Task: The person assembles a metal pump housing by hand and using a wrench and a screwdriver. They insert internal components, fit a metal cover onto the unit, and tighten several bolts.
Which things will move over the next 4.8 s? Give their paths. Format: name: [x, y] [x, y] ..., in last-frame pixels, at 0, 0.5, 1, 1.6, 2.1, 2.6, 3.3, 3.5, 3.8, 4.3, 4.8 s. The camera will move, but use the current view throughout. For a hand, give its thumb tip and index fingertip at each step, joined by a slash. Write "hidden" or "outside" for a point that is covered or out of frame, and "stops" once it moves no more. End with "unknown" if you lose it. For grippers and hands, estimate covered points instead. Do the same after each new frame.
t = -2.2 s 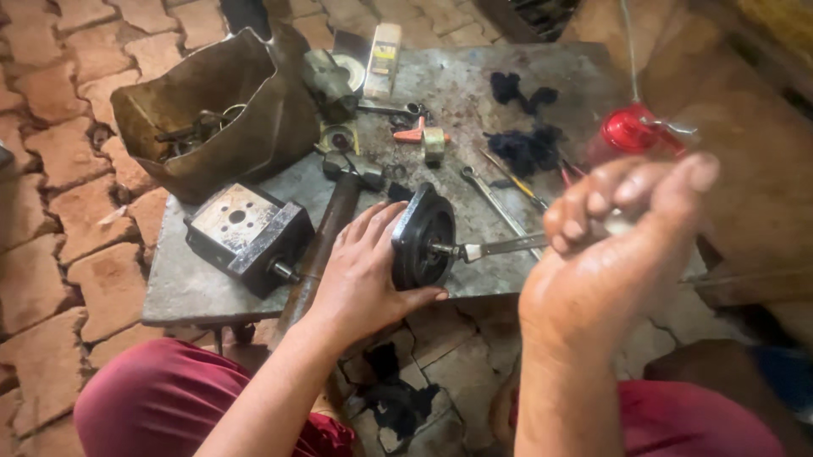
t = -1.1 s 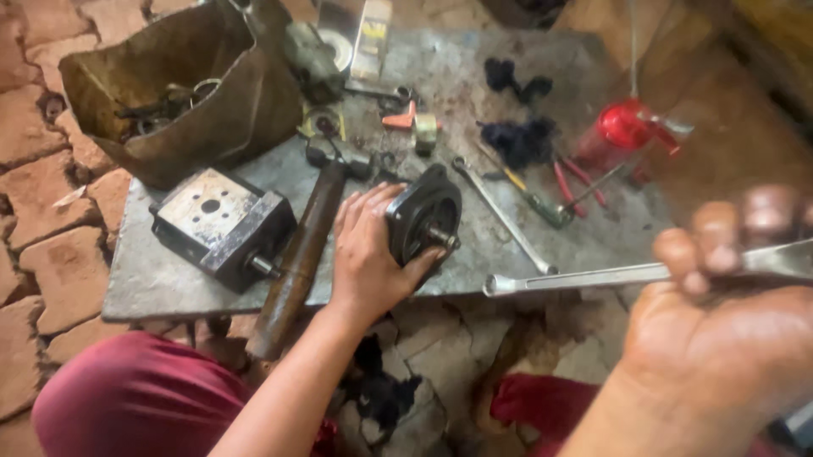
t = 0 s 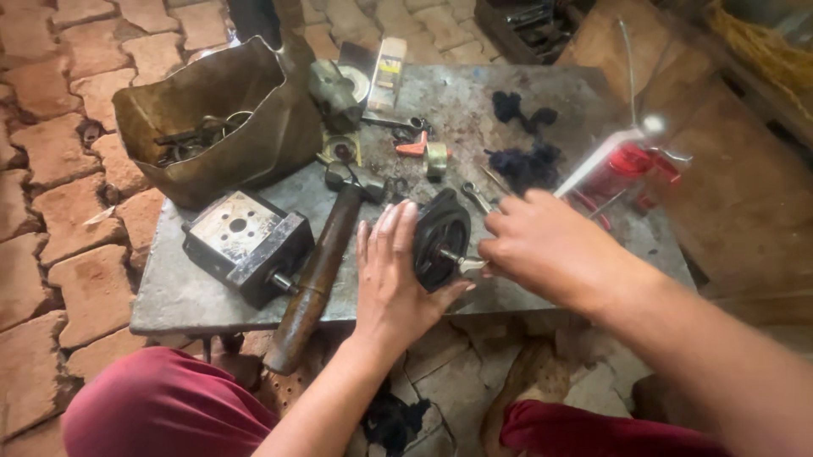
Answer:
large offset ring wrench: [559, 197] [514, 153] [494, 176] [410, 331] [451, 292] [564, 243] [622, 191] [580, 196] [615, 173] hidden hidden
green-handled screwdriver: [495, 179] [495, 179] [495, 179] [495, 179] [495, 179] [495, 179] [521, 157] [494, 185] [357, 88] [350, 171] hidden
left hand: [472, 282]/[410, 204] [466, 270]/[430, 206] [467, 269]/[436, 210] [454, 258]/[437, 204] [433, 288]/[398, 213] [370, 257]/[352, 223] [377, 213]/[359, 169] [438, 227]/[440, 157] [381, 140]/[377, 114] [382, 181]/[385, 173] [369, 184]/[379, 182]
right hand: [494, 276]/[497, 261] [516, 189]/[537, 151] [478, 185]/[465, 203] [381, 369]/[416, 329] [446, 312]/[478, 277] [538, 232]/[555, 220] [590, 197]/[588, 187] [572, 217]/[561, 208] [629, 191]/[580, 185] [552, 293]/[550, 299] [515, 282]/[518, 293]

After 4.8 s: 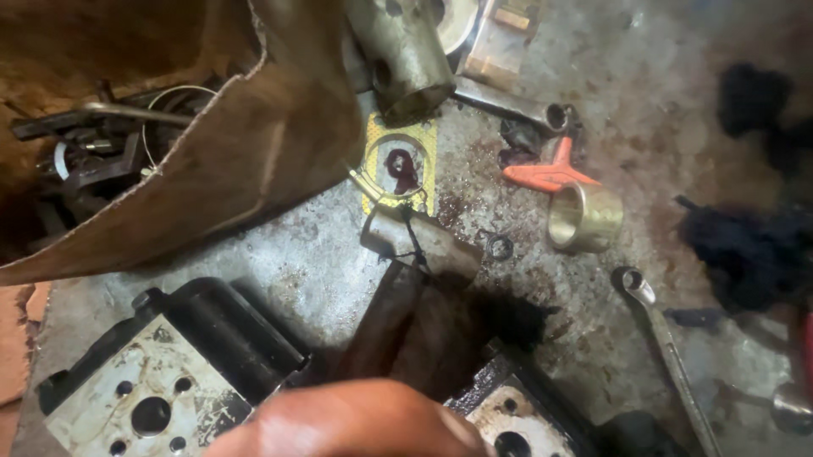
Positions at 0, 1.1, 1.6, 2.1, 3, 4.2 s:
green-handled screwdriver: hidden [406, 411] [400, 402] [392, 396] [386, 379] [399, 377]
left hand: [433, 438]/[457, 386] [406, 433]/[448, 383] [408, 430]/[452, 370] [404, 430]/[445, 378] [391, 397]/[434, 366] [400, 401]/[442, 377]

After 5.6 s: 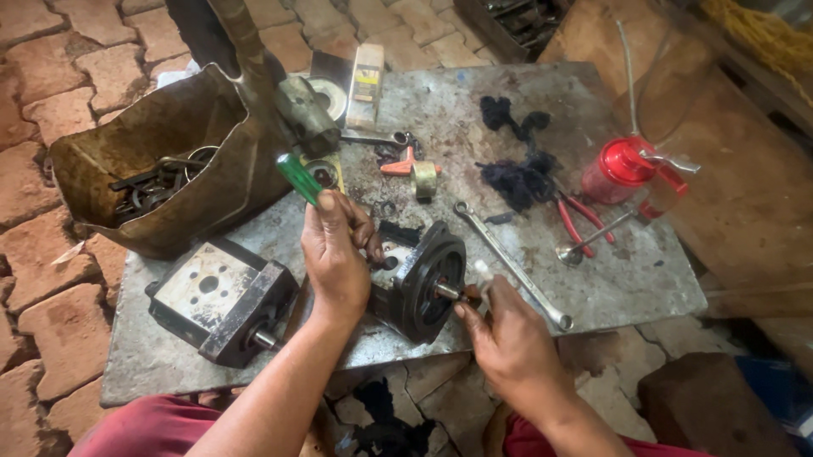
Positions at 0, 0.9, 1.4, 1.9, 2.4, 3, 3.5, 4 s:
large offset ring wrench: [480, 289] [476, 312] [495, 303] [487, 310] [496, 305] [487, 309] [499, 308] [491, 307]

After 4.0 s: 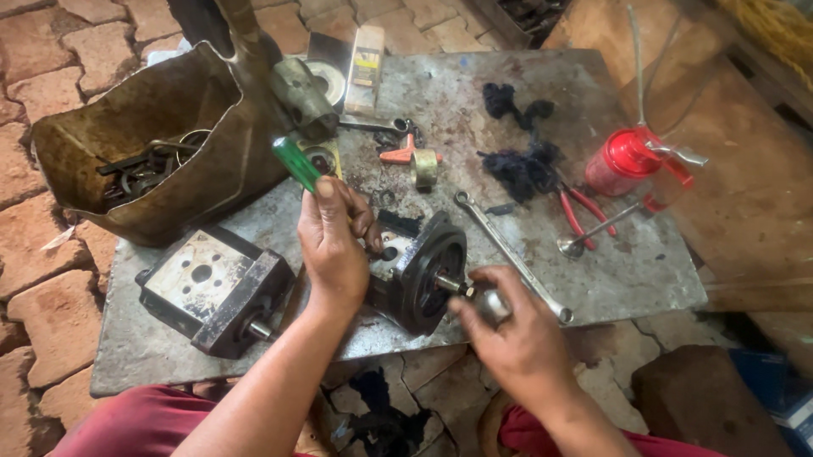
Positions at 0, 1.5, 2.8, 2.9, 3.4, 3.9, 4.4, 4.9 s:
large offset ring wrench: [494, 305] [498, 308] [725, 289] [701, 282] [615, 273] [649, 299] stops
green-handled screwdriver: [323, 192] [334, 190] [329, 192] [327, 191] [282, 193] [501, 388] [606, 265] [598, 274]
small shaft nut: [469, 291] [533, 239] stops
left hand: [323, 186]/[347, 205] [328, 186]/[350, 201] [323, 185]/[347, 203] [320, 184]/[345, 201] [255, 164]/[297, 167] [486, 351]/[502, 278] [377, 281]/[357, 243] [381, 270]/[360, 236]
right hand: [464, 310]/[478, 286] [453, 299]/[460, 277] [719, 232]/[715, 249] [685, 237]/[687, 251] [619, 292]/[604, 262] [460, 403]/[445, 371] [599, 277]/[599, 271] [521, 290]/[536, 262]

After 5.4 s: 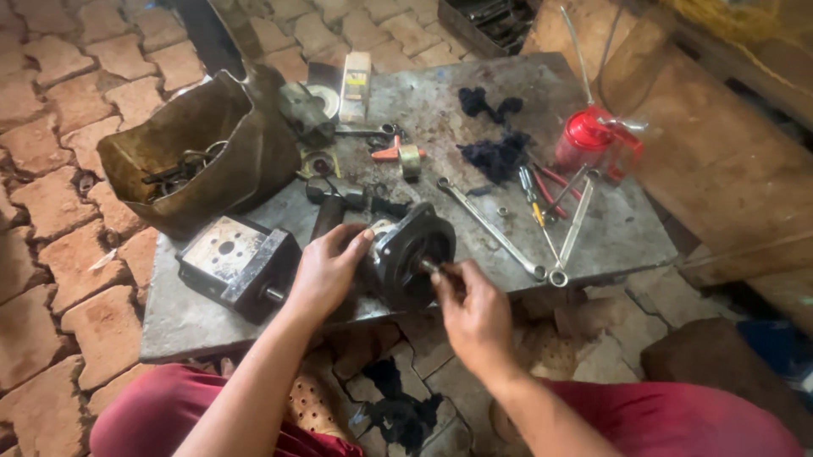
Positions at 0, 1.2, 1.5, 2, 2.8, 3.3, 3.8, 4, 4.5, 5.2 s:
black gear pump with round flange: [404, 254] [415, 281] [419, 294] [414, 293] [397, 302] [401, 304] [407, 303] [406, 305] [402, 305] [386, 308]
large offset ring wrench: [574, 227] [574, 227] [574, 227] [574, 227] [574, 227] [574, 227] [573, 223] [573, 224] [672, 223] [466, 383]
left hand: [368, 234]/[364, 228] [374, 254]/[379, 240] [383, 266]/[390, 249] [400, 270]/[395, 226] [395, 251]/[397, 254] [388, 246]/[398, 254] [391, 244]/[394, 251] [390, 245]/[392, 253] [387, 245]/[385, 258] [376, 242]/[376, 255]
right hand: [435, 274]/[441, 272] [459, 272]/[433, 252] [453, 299]/[444, 261] [425, 333]/[464, 259] [378, 343]/[434, 287] [428, 309]/[463, 257] [539, 285]/[551, 267] [558, 279]/[565, 263] [688, 213]/[694, 210] [422, 296]/[409, 295]

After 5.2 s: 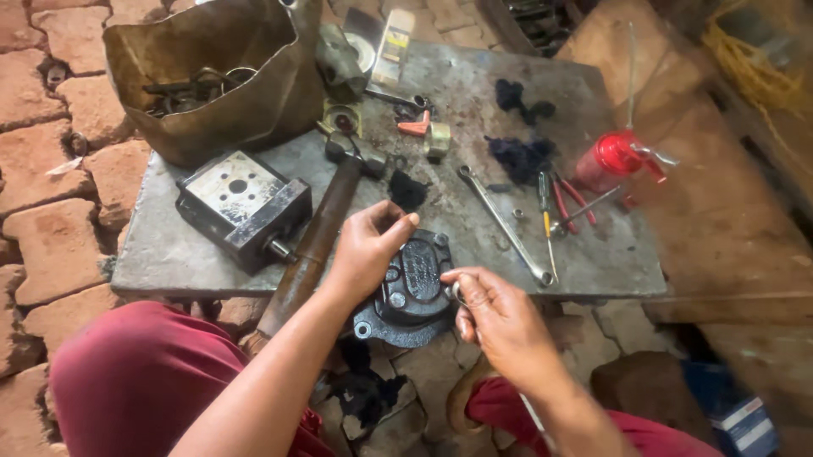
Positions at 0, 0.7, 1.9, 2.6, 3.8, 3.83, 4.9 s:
black gear pump with round flange: [409, 286] [410, 278] [421, 272] [423, 271] [426, 271] [426, 272] [426, 281]
large offset ring wrench: [514, 381] [518, 342] [547, 282] [546, 366] [497, 353] [494, 357] [495, 295]
left hand: [414, 216]/[407, 230] [413, 211]/[405, 223] [444, 305]/[412, 225] [445, 307]/[405, 226] [446, 313]/[407, 235] [445, 314]/[406, 235] [444, 323]/[405, 241]
right hand: [457, 282]/[439, 277] [449, 278]/[466, 284] [479, 291]/[477, 258] [475, 306]/[480, 263] [434, 316]/[449, 298] [432, 317]/[445, 292] [442, 322]/[420, 285]

